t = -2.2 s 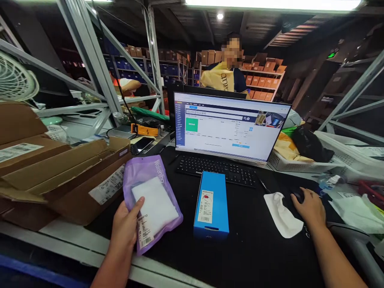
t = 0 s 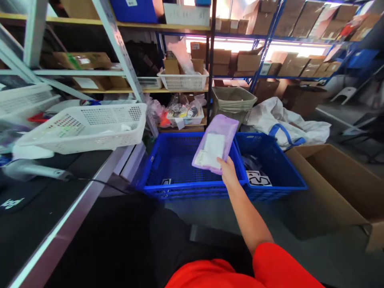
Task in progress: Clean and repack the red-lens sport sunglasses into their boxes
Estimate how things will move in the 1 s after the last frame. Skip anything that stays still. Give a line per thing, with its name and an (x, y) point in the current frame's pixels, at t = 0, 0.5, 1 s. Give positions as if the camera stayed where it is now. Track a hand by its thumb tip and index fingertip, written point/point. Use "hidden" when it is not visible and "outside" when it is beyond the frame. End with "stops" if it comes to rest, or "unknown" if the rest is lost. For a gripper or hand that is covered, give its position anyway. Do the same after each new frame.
purple plastic pouch: (215, 144) (259, 148) (267, 138)
right hand: (216, 157)/(217, 154) (258, 149)/(257, 150) (250, 160)/(246, 151)

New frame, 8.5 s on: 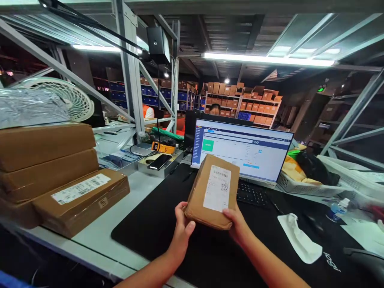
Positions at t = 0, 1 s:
gray barcode scanner: (367, 261) (355, 250)
left hand: (192, 216)/(187, 202) (202, 198)/(191, 185)
right hand: (225, 211)/(224, 190) (354, 248)/(372, 267)

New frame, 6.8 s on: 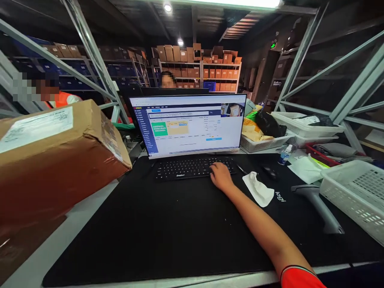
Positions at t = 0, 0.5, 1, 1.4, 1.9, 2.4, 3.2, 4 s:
small cardboard shipping box: hidden (140, 208) (163, 223) (156, 222) (153, 224) (163, 216) (161, 226) (164, 225)
black utility knife: (241, 170) (241, 170) (243, 159) (168, 183) (155, 205) (217, 192) (181, 180) (210, 199)

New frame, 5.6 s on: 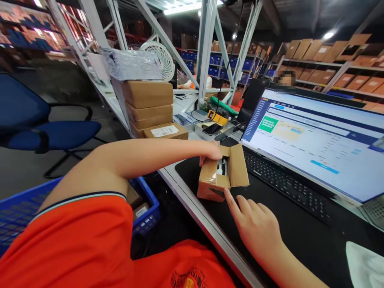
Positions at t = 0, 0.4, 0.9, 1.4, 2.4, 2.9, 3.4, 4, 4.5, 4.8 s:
small cardboard shipping box: (221, 172) (222, 172) (227, 173) (215, 173) (220, 173) (220, 180) (230, 192) (252, 200) (250, 193) (260, 183)
black utility knife: (218, 193) (216, 191) (247, 191) (357, 256) (340, 230) stops
white box sleeve with sunglasses print: (221, 167) (221, 167) (221, 167) (221, 167) (221, 167) (221, 171) (231, 184) hidden hidden hidden
left hand: (221, 160)/(218, 143) (220, 161)/(215, 148) (214, 156)/(216, 146) (198, 162)/(209, 154) (211, 136)/(219, 140) (208, 137)/(218, 148) (217, 156)/(222, 150) (247, 190)/(235, 145) (248, 197)/(274, 161) (263, 180)/(287, 148)
right hand: (243, 208)/(223, 188) (236, 205)/(221, 187) (266, 210)/(250, 192) (361, 244)/(353, 244) (226, 171)/(225, 175) (224, 205)/(236, 169) (241, 227)/(242, 189) (258, 221)/(287, 190) (256, 227)/(255, 199) (256, 230)/(265, 198)

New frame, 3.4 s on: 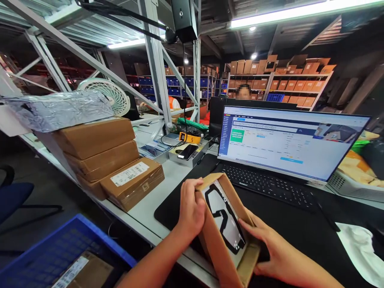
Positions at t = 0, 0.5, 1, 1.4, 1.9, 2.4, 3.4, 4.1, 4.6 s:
small cardboard shipping box: (227, 228) (255, 232) (250, 219) (259, 207) (191, 161) (188, 186) hidden (167, 174) (167, 174)
white box sleeve with sunglasses print: (225, 220) hidden hidden hidden (242, 222) (240, 227) (242, 219) (254, 208) (260, 214)
left hand: (201, 197)/(204, 182) (244, 228)/(216, 176) (247, 233)/(257, 179) (256, 209)/(263, 163) (174, 158)/(185, 171) (148, 198)/(158, 192) unknown
right hand: (252, 271)/(238, 217) (267, 259)/(278, 201) (266, 259)/(253, 221) (267, 259)/(262, 212) (266, 251)/(271, 205) (248, 223)/(242, 198) (250, 232)/(248, 193) (283, 229)/(280, 193) (284, 219)/(285, 237)

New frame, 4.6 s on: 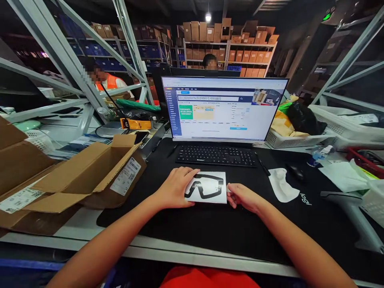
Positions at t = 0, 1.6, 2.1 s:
white box sleeve with sunglasses print: (205, 187) (168, 183) (158, 188)
silver inner box: hidden (240, 185) (246, 174)
left hand: (191, 203)/(199, 172) (145, 180)/(149, 171) (123, 182)/(135, 183)
right hand: (226, 185)/(230, 197) (251, 197)/(254, 172) (259, 191)/(268, 167)

